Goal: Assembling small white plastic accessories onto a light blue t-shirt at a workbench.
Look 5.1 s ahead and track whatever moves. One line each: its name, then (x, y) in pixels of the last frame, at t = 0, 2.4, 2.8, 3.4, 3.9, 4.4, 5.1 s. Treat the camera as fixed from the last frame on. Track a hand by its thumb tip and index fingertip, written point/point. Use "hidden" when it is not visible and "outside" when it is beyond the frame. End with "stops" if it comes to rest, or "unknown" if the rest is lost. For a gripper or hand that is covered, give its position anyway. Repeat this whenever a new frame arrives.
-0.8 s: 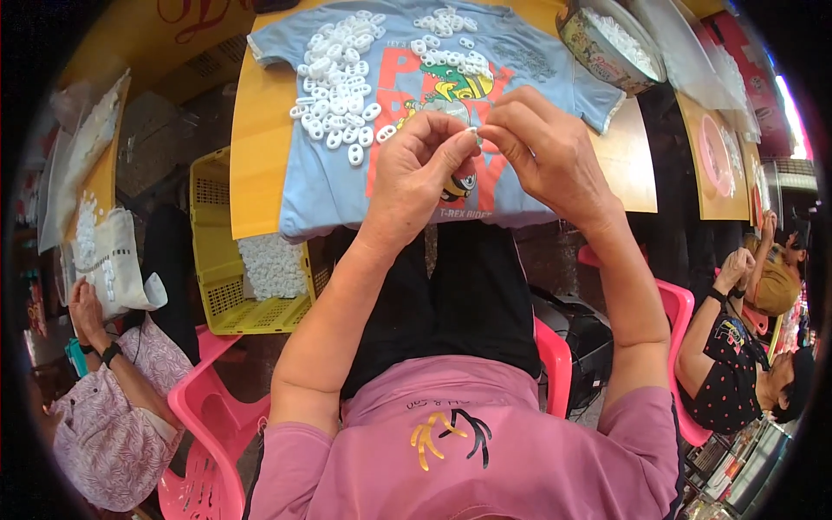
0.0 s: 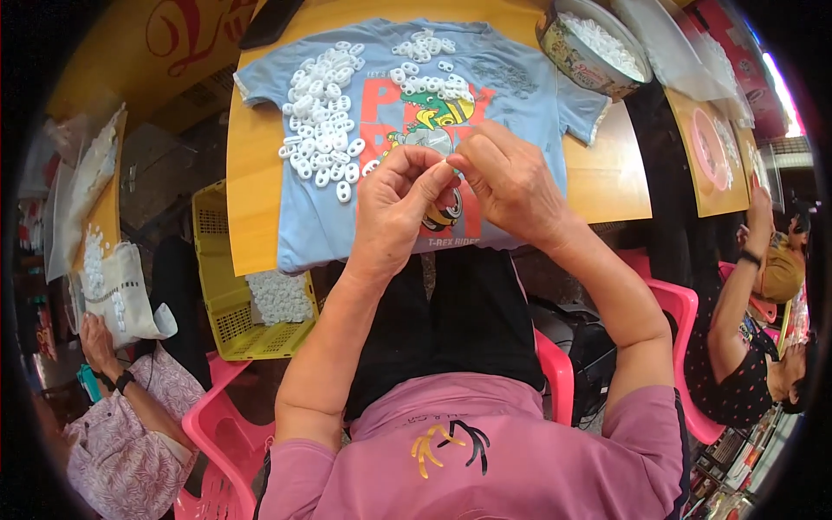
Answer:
small white plastic insert: (445, 162) (433, 145) (436, 149) (443, 153) stops
white oval plastic shell: (398, 75) (454, 134) (447, 143) (467, 151) (465, 144) (460, 144) (447, 146)
left hand: (445, 167)/(443, 165) (426, 152)/(429, 146) (430, 154)/(432, 148) (437, 158)/(439, 155) stops
right hand: (458, 159)/(477, 162) (475, 143)/(457, 129) (464, 153)/(455, 136) (480, 153)/(467, 136) (478, 150)/(461, 130) (472, 156)/(462, 132) (465, 160)/(453, 139)

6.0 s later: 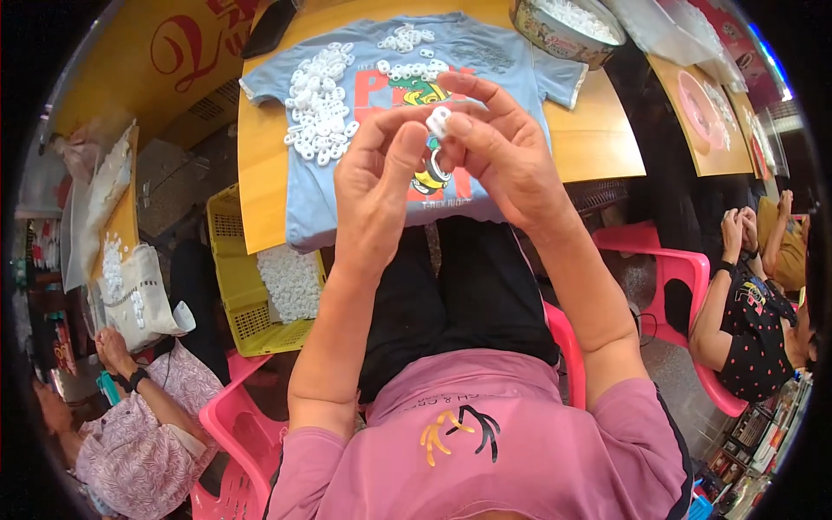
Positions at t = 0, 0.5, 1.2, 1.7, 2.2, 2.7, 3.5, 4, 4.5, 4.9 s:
small white plastic insert: (435, 126) (423, 170) (218, 216) hidden hidden hidden hidden hidden hidden hidden
white oval plastic shell: (439, 121) (425, 169) (218, 215) hidden hidden hidden hidden hidden hidden hidden
small white plastic insert: (426, 52) (426, 52) (426, 52) (426, 52) (430, 77) (433, 110) (456, 145) (435, 138) (441, 136) (434, 132)
left hand: (418, 127)/(430, 113) (409, 177)/(464, 170) (217, 223)/(231, 186) (231, 268)/(220, 252) (408, 172)/(410, 147) (430, 122)/(432, 107) (455, 149)/(450, 146) (430, 137)/(434, 132) (433, 135)/(440, 126) (423, 132)/(432, 133)
right hand: (460, 119)/(440, 87) (442, 177)/(448, 93) (448, 127)/(432, 98) (450, 53)/(451, 46) (430, 50)/(428, 43) (448, 103)/(432, 93) (471, 152)/(474, 141) (508, 85)/(505, 79) (504, 79)/(504, 73) (500, 89)/(502, 84)

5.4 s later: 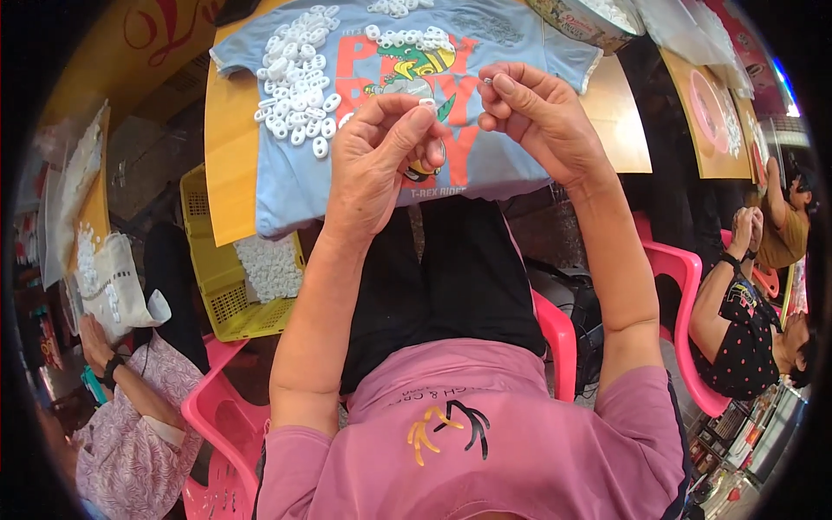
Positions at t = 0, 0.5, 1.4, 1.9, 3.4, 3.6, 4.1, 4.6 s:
thin metal wire ring: (486, 81) (478, 81) hidden hidden (430, 91) (430, 94) (427, 105) (423, 96)
right hand: (504, 76)/(480, 76) (498, 79)/(478, 72) (492, 93)/(491, 83) (477, 83)/(484, 75) (444, 88)/(434, 90) (444, 90)/(435, 91) (434, 93)/(432, 98) (431, 92)/(433, 98)

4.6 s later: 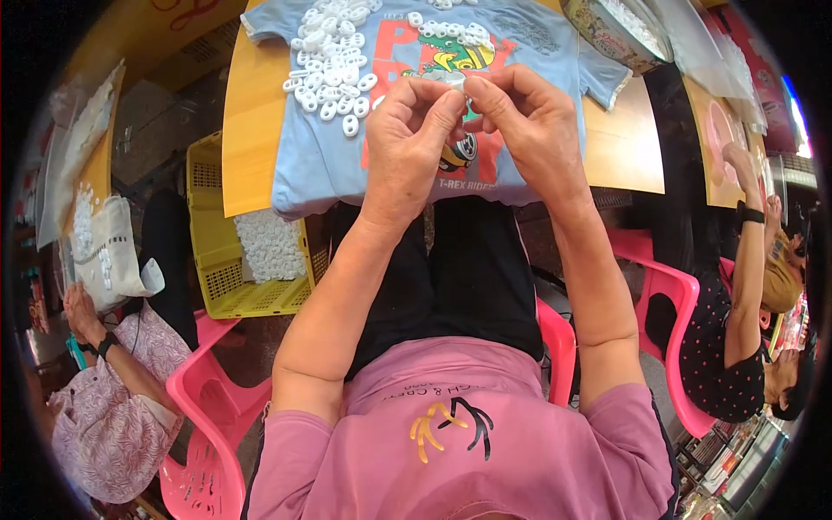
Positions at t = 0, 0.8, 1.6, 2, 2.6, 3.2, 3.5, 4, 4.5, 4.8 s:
small white plastic insert: (458, 86) (462, 91) (460, 91) (465, 99) (467, 101) (462, 96) (458, 91) (466, 95) (448, 83) (448, 84)
white oval plastic shell: hidden hidden hidden hidden (430, 26) (430, 26) (430, 26) (446, 39) (465, 56) (471, 74)
left hand: (459, 97)/(454, 97) (454, 93)/(457, 95) (460, 95)/(459, 97) (461, 104)/(462, 105) (465, 105)/(460, 106) (460, 100)/(458, 103) (457, 96)/(456, 98) (463, 98)/(460, 100) (446, 88)/(448, 90) (440, 90)/(445, 88)
right hand: (473, 86)/(472, 92) (483, 97)/(481, 86) (482, 93)/(491, 84) (488, 97)/(501, 91) (478, 102)/(486, 101) (477, 96)/(489, 93) (475, 36)/(469, 33) (413, 18)/(422, 11) (480, 56)/(461, 47) (488, 76)/(466, 61)

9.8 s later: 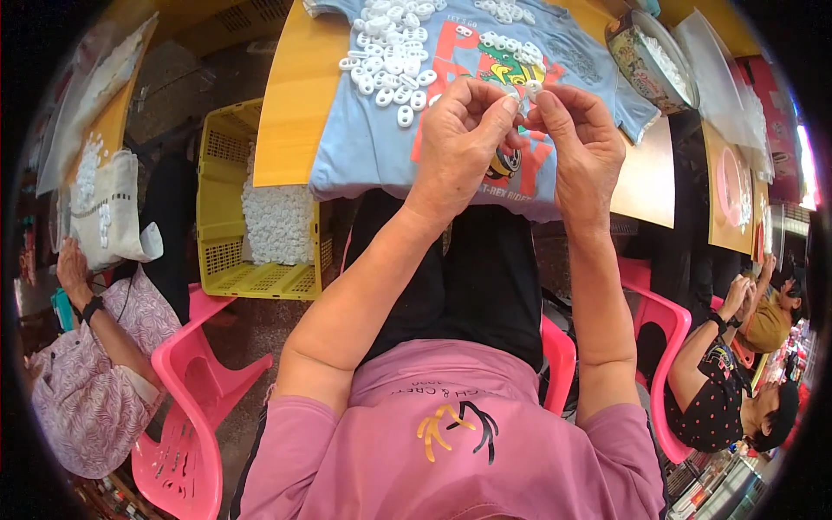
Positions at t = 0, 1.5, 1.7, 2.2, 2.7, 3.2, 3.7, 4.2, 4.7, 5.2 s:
small white plastic insert: (512, 96) (510, 94) (507, 95) (553, 110) (511, 170) (444, 143) hidden hidden hidden hidden
white oval plastic shell: (533, 88) (516, 91) (511, 92) (558, 106) (512, 167) (444, 140) hidden hidden hidden hidden
small white two-hole plastic piece: (464, 31) (464, 31) (464, 31) (464, 31) (464, 31) (464, 31) (464, 31) (488, 61) (510, 93) (528, 153)
left hand: (512, 101)/(509, 99) (508, 97)/(507, 100) (505, 99)/(504, 101) (530, 96)/(543, 102) (516, 182)/(548, 172) (440, 134)/(481, 124) (222, 210)/(204, 192) (307, 189)/(310, 157) (514, 134)/(538, 109) (518, 162)/(534, 147)
right hand: (545, 98)/(545, 88) (527, 104)/(529, 93) (522, 105)/(524, 93) (583, 119)/(584, 85) (540, 182)/(529, 109) (526, 160)/(503, 97) (508, 37)/(505, 29) (464, 29)/(464, 23) (538, 101)/(523, 74) (555, 138)/(541, 115)

